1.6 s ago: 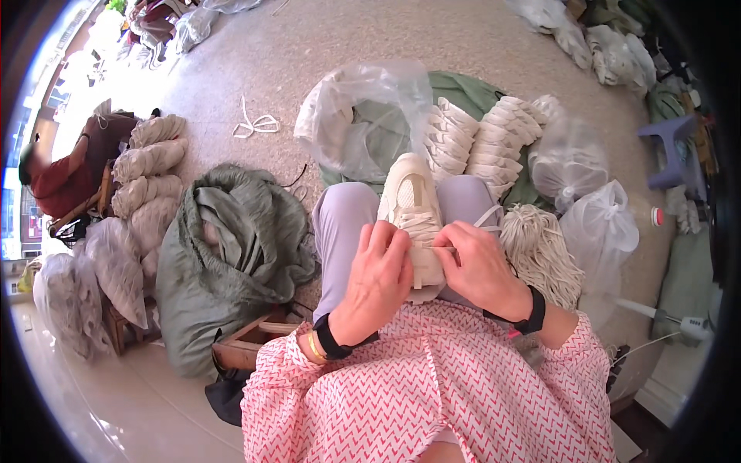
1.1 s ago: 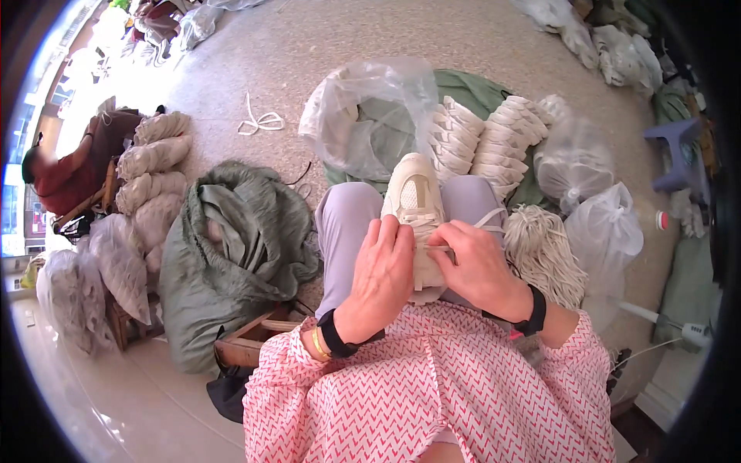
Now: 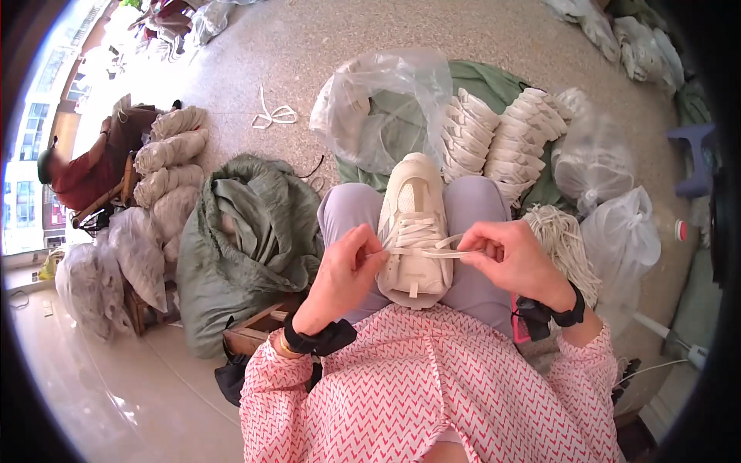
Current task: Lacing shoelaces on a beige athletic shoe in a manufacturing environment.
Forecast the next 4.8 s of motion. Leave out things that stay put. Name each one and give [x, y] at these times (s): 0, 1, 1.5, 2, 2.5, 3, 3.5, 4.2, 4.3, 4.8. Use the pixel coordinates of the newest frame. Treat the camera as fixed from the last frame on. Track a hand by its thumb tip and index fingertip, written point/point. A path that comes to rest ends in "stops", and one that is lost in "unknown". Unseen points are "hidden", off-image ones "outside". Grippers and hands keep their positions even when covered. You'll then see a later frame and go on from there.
left hand: [381, 253]/[375, 249] [332, 261]/[328, 245] [359, 255]/[355, 251] [298, 248]/[292, 246] [257, 244]/[253, 243] [236, 244]/[232, 243] [217, 240]/[215, 239] [193, 250]/[188, 247] [192, 250]/[187, 248] [178, 251]/[174, 248]
right hand: [466, 258]/[468, 246] [462, 265]/[462, 252] [482, 256]/[480, 247] [538, 251]/[534, 245] [547, 258]/[546, 250] [559, 255]/[560, 251] [572, 253]/[570, 245] [584, 235]/[580, 230] [586, 235]/[582, 229] [594, 232]/[590, 226]

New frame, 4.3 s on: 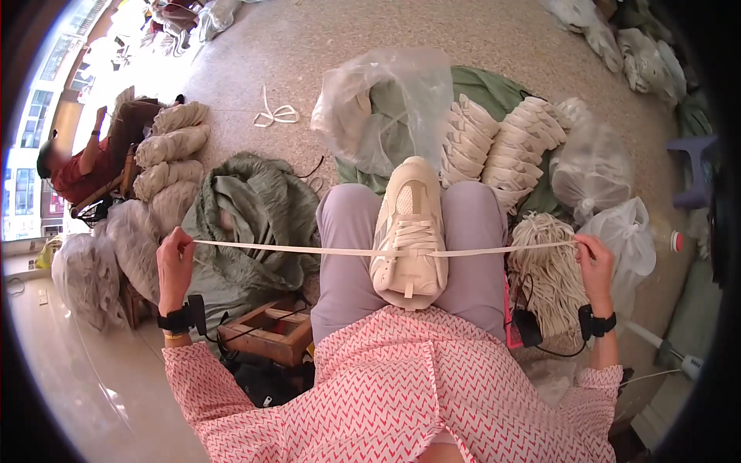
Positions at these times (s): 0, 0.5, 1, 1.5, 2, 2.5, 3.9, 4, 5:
left hand: [190, 245]/[185, 242] [176, 245]/[172, 242] [168, 236]/[163, 234] [158, 230]/[154, 227] [169, 196]/[166, 194] [313, 276]/[311, 275] [381, 254]/[379, 254] stops
right hand: [581, 243]/[577, 237] [589, 241]/[585, 235] [589, 240]/[585, 236] [597, 233]/[594, 231] [576, 236]/[576, 240] [536, 246]/[529, 236] [463, 240]/[456, 232] [462, 240]/[456, 232] [450, 254]/[450, 243]

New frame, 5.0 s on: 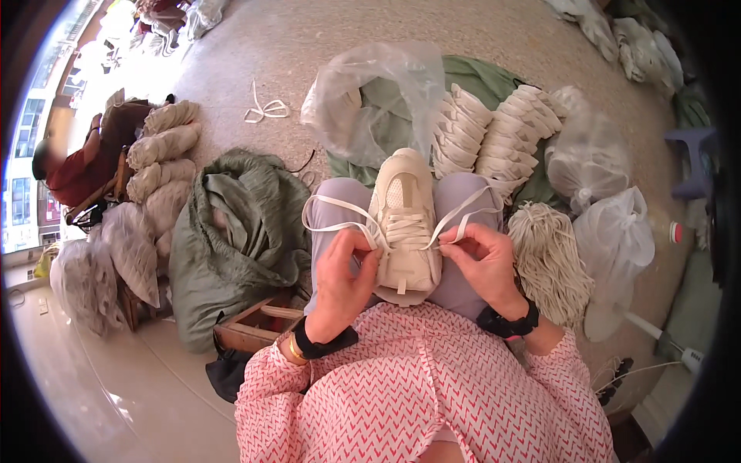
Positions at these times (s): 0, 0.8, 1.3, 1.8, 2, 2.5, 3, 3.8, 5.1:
left hand: [375, 251]/[367, 250] [377, 250]/[368, 249] [374, 249]/[364, 251] [375, 251]/[368, 249] [375, 250]/[370, 248] [377, 252]/[372, 247] [383, 264]/[378, 249] [382, 264]/[374, 252] [417, 284]/[421, 271]
right hand: [443, 248]/[442, 237] [435, 247]/[441, 238] [444, 244]/[453, 242] [439, 244]/[448, 243] [439, 242]/[450, 238] [435, 263]/[442, 250] [444, 261]/[441, 245] [423, 270]/[424, 262] [453, 346]/[456, 335]

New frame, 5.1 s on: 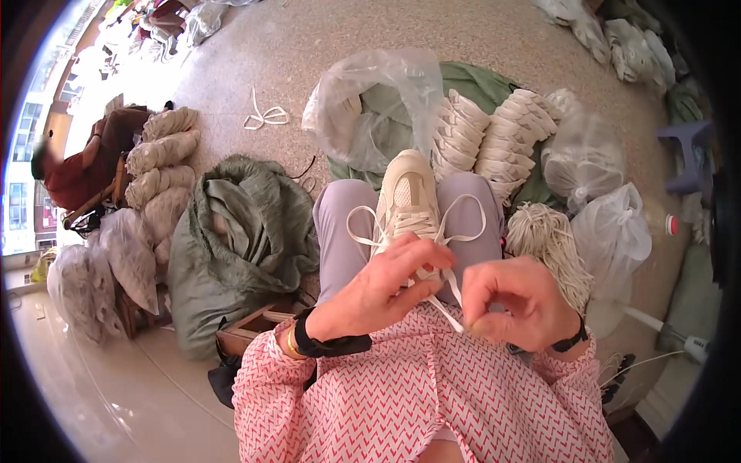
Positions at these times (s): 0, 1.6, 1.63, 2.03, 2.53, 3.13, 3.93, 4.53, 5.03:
white flat shoelace: [415, 231] [414, 243] [415, 243] [415, 244] [415, 244] [416, 245] stops
left hand: [428, 279]/[432, 265] [384, 246]/[378, 249] [385, 249]/[377, 252] [387, 258]/[370, 262] [378, 257]/[368, 253] [376, 247]/[368, 249] [368, 234]/[365, 235] [369, 236]/[362, 235] [390, 253]/[378, 249]
right hand: [471, 333]/[473, 321] [454, 263]/[455, 267] [456, 258]/[458, 262] [463, 258]/[465, 255] [472, 251]/[469, 242] [474, 233]/[476, 232] [475, 229]/[481, 225] [463, 264]/[473, 247] [516, 276]/[518, 271]

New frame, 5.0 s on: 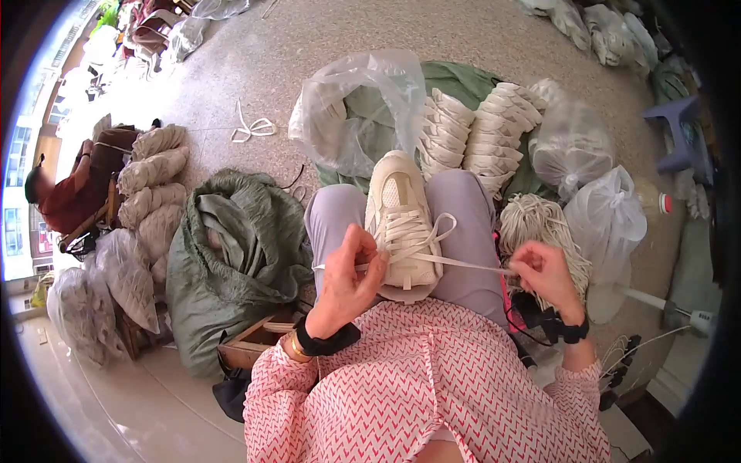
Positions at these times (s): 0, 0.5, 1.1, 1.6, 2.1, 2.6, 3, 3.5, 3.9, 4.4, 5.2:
left hand: [383, 254]/[371, 252] [381, 265]/[369, 261] [289, 297]/[276, 291] [328, 292]/[317, 289] [300, 305]/[288, 310] [304, 294]/[298, 296] [278, 286]/[274, 285] [250, 284]/[250, 286] [228, 280]/[225, 281] [205, 276]/[199, 276] [184, 217]/[185, 220]
right hand: [512, 267]/[514, 262] [449, 221]/[450, 214] [443, 252]/[445, 243] [441, 266]/[446, 256] [448, 260]/[452, 254] [469, 262]/[467, 257] [508, 252]/[509, 247] [551, 248]/[551, 243] [570, 244]/[568, 241] [581, 233]/[579, 230] [579, 160]/[572, 160]

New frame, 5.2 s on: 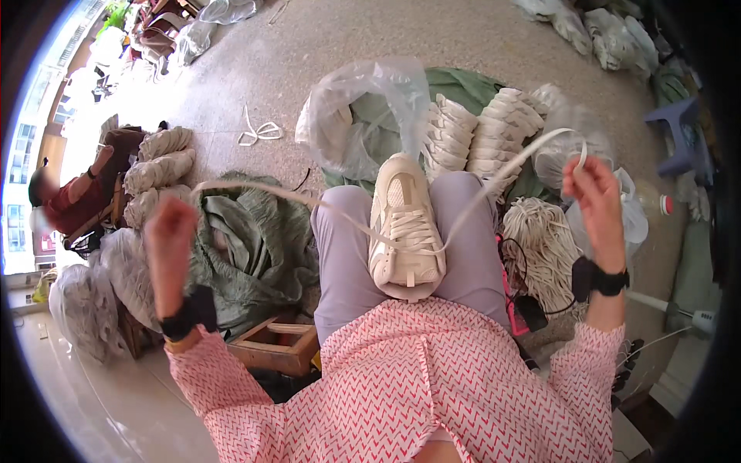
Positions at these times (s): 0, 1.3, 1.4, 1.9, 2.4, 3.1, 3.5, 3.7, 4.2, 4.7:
white flat shoelace: [411, 243] [409, 235] [410, 235] [410, 234] [410, 233] [410, 232] [410, 233] [409, 233] [404, 224] [421, 247]
left hand: [193, 214]/[193, 216] [374, 254]/[368, 253] [374, 254]/[369, 255] [381, 254]/[374, 252] [382, 254]/[372, 254] [382, 255]/[381, 253] [389, 264]/[386, 254] [383, 262]/[381, 252] stops
right hand: [578, 160]/[571, 161] [448, 247]/[447, 241] [447, 247]/[446, 242] [448, 243]/[457, 237] [446, 248]/[445, 243] [445, 255]/[448, 241] [449, 261]/[441, 249] [447, 256]/[441, 246] [396, 259]/[401, 255] [507, 307]/[514, 305]

